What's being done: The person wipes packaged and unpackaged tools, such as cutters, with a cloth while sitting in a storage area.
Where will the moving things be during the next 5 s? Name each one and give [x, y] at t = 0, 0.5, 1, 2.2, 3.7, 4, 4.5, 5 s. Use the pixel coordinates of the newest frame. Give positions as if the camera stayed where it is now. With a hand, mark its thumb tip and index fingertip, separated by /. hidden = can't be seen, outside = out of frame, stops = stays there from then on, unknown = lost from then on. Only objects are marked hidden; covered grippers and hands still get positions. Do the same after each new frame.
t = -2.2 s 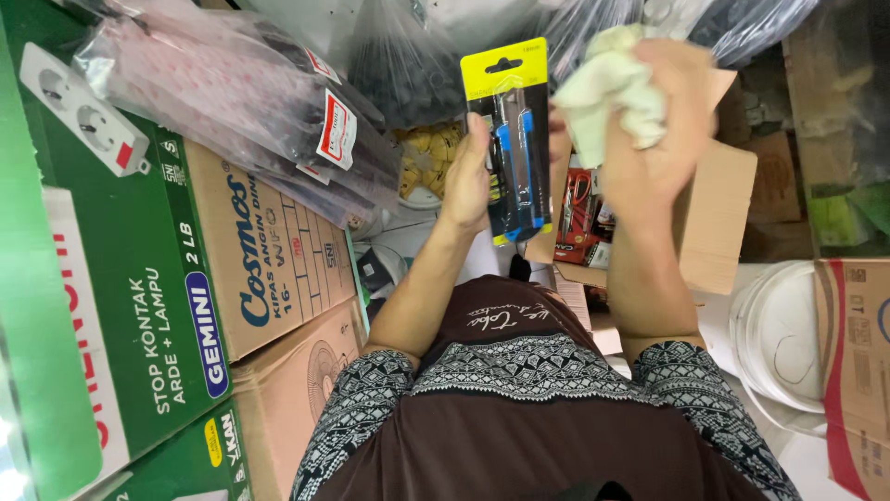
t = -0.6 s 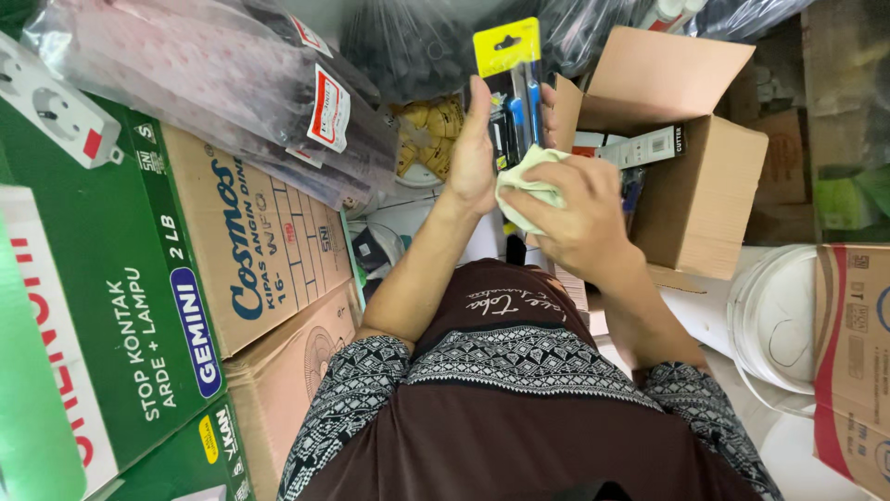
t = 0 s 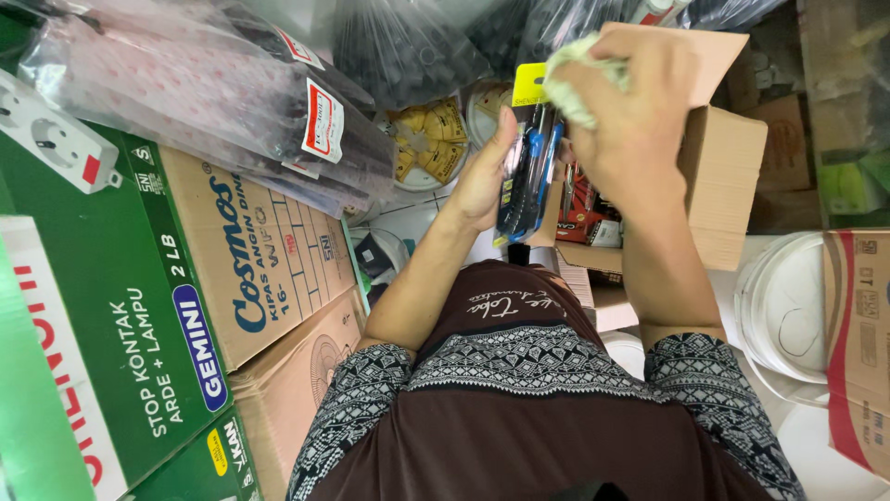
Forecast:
blue cutter in yellow-black blister pack: [528, 156] [543, 159] [546, 165] [546, 154] [649, 44] [651, 49] [637, 63] [620, 66]
pale green cloth: [580, 79] [613, 77] [640, 88] [632, 141] [706, 81] [706, 84] [665, 110] [651, 116]
left hand: [502, 114]/[558, 132] [518, 112]/[579, 136] [535, 138]/[579, 144] [523, 109]/[586, 134] [526, 139]/[533, 99] [527, 137]/[534, 101] [515, 131]/[518, 113] [507, 115]/[509, 95]
right hand: [583, 107]/[566, 81] [619, 92]/[612, 66] [640, 104]/[640, 69] [650, 111]/[639, 88] [778, 12]/[791, 1] [773, 15]/outside [746, 33]/outside [725, 52]/[744, 1]

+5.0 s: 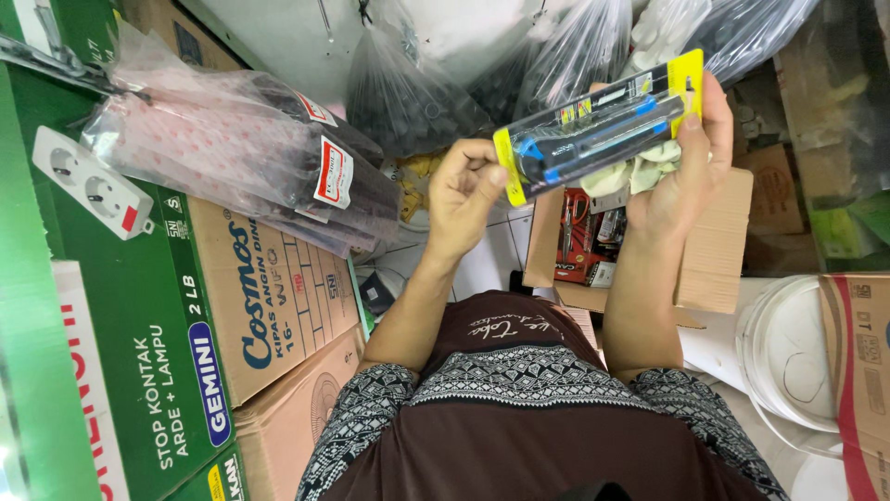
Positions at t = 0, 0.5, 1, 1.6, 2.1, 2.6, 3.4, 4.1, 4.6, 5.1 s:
blue cutter in yellow-black blister pack: [601, 129] [614, 127] [627, 132] [623, 135] [645, 121] [627, 112] [643, 125] [627, 125] [623, 128] [616, 124]
pale green cloth: [633, 170] [641, 173] [650, 175] [651, 179] [652, 173] [635, 173] [654, 176] [643, 180] [644, 184] [642, 175]
left hand: [503, 171]/[504, 155] [488, 156]/[491, 151] [505, 162]/[503, 154] [497, 151]/[490, 152] [529, 162]/[532, 132] [493, 137]/[498, 120] [510, 161]/[510, 154] [501, 157]/[499, 148] [497, 155]/[511, 131] [491, 138]/[529, 131]
right hand: [692, 118]/[705, 75] [708, 130]/[740, 88] [719, 129]/[743, 96] [712, 130]/[731, 102] [722, 134]/[750, 107] [705, 137]/[745, 97] [729, 138]/[768, 93] [714, 135]/[747, 89] [711, 140]/[744, 94] [686, 130]/[736, 92]

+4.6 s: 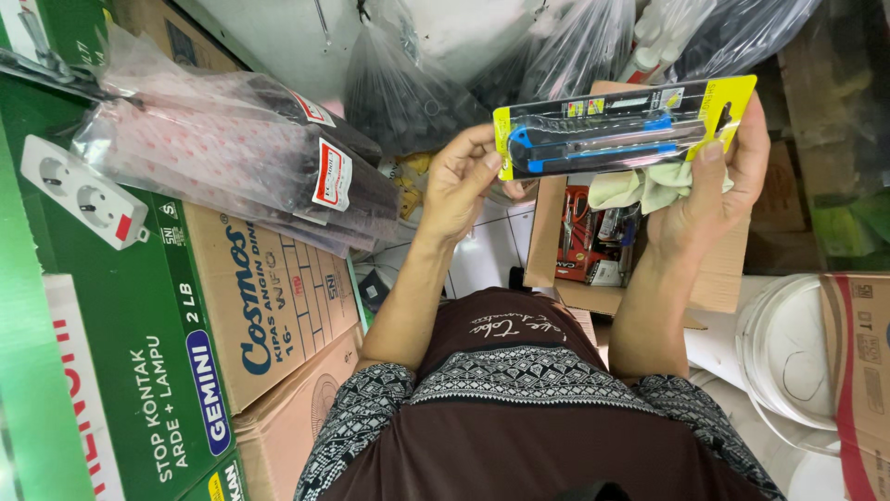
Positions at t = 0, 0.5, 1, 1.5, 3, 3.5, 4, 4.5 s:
blue cutter in yellow-black blister pack: [623, 129] [616, 125] [617, 152] [583, 149] [506, 110] [527, 72] outside outside
pale green cloth: [644, 186] [642, 177] [665, 184] [696, 130] [547, 174] [561, 163] hidden hidden
left hand: [495, 156]/[509, 131] [489, 139]/[527, 131] [485, 153]/[556, 164] [509, 193]/[564, 208] [473, 182]/[517, 158] [493, 137]/[516, 112] [466, 24]/outside outside
right hand: [712, 143]/[746, 95] [687, 132]/[738, 94] [695, 151]/[738, 103] [763, 139]/[777, 89] [550, 172]/[541, 157] [501, 183]/[552, 77] outside outside

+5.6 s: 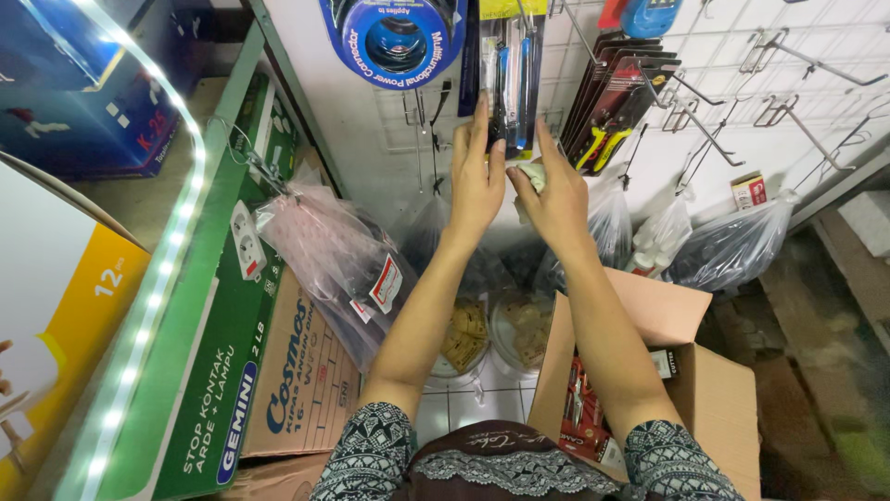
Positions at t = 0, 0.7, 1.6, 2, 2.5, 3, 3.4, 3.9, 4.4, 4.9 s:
pale green cloth: [528, 181] [616, 281] [659, 377] [663, 388] [664, 389] [667, 381] [705, 335] [728, 317] [613, 269] [614, 295]
yellow-black cutter in white-backed blister pack: [661, 365] hidden [674, 358] [667, 366] [668, 362] [669, 356] [682, 305] [644, 299] [586, 321] [592, 304]
left hand: [500, 146]/[481, 99] [542, 285]/[545, 261] [641, 361]/[641, 356] [643, 370]/[640, 366] [647, 360]/[647, 360] [656, 360]/[646, 344] [688, 322]/[666, 293] [630, 288]/[666, 311] [582, 322]/[593, 301] [585, 322]/[592, 286]
right hand: [511, 173]/[545, 118] [620, 265]/[618, 263] [656, 360]/[660, 350] [672, 373]/[674, 369] [667, 380]/[681, 363] [672, 367]/[669, 354] [705, 322]/[695, 300] [793, 316]/[749, 306] [603, 283]/[606, 271] [638, 281]/[620, 274]

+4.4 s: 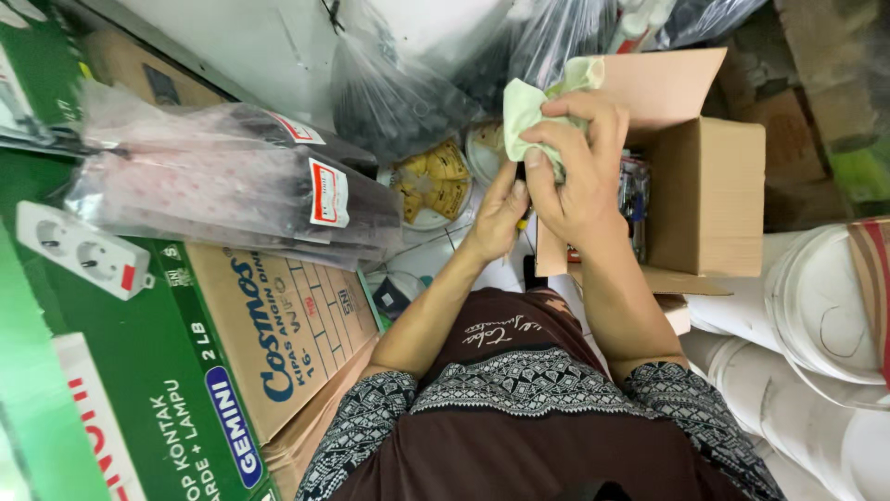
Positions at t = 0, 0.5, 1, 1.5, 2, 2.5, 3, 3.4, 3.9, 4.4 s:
pale green cloth: [540, 118] [553, 133] [502, 149] [510, 113] [470, 204] [476, 160] [516, 190] [542, 204] [558, 193] [595, 175]
yellow-black cutter in white-backed blister pack: [526, 174] [525, 164] [475, 168] [465, 166] [409, 162] [422, 156] [388, 169] [390, 166] [500, 143] [532, 138]
left hand: [520, 182]/[531, 140] [520, 196]/[521, 132] [450, 166]/[480, 127] [419, 156]/[483, 132] [358, 152]/[417, 117] [383, 158]/[421, 111] [343, 182]/[362, 128] [329, 195]/[355, 127] [364, 174]/[416, 125] [416, 172]/[469, 145]
right hand: [529, 144]/[529, 127] [581, 103]/[556, 99] [518, 166]/[507, 150] [538, 159]/[527, 110] [492, 240]/[476, 230] [484, 201]/[469, 172] [523, 216]/[510, 197] [550, 201]/[538, 194] [588, 154]/[574, 142] [626, 130]/[636, 87]

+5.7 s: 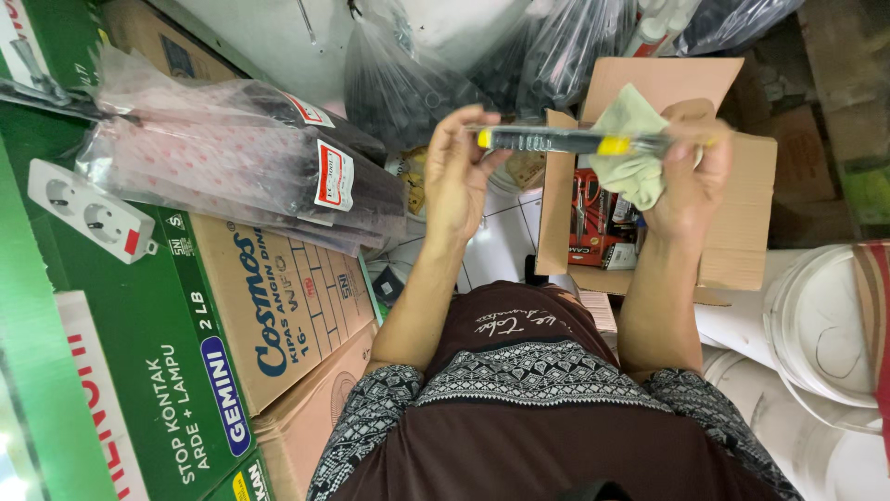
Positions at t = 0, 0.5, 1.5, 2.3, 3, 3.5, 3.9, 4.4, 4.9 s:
pale green cloth: [630, 147] [587, 187] [573, 159] [553, 202] [556, 209] [568, 210] [619, 188] [656, 194] [611, 143]
yellow-black cutter in white-backed blister pack: [577, 142] [485, 153] [523, 230] [497, 146] [495, 150] [495, 148] [533, 151] [561, 194] [597, 173]
left hand: [466, 130]/[480, 108] [465, 113]/[456, 70] [531, 177]/[533, 155] [470, 84]/[480, 63] [478, 95]/[467, 60] [405, 97]/[429, 81] [442, 100]/[454, 81] [465, 143]/[500, 140] [510, 158]/[548, 165]
right hand: [671, 145]/[681, 120] [590, 195]/[575, 161] [550, 165]/[549, 149] [520, 208]/[523, 183] [528, 208]/[525, 180] [543, 210]/[547, 160] [590, 193]/[594, 153] [635, 200]/[623, 167] [579, 205]/[620, 132]

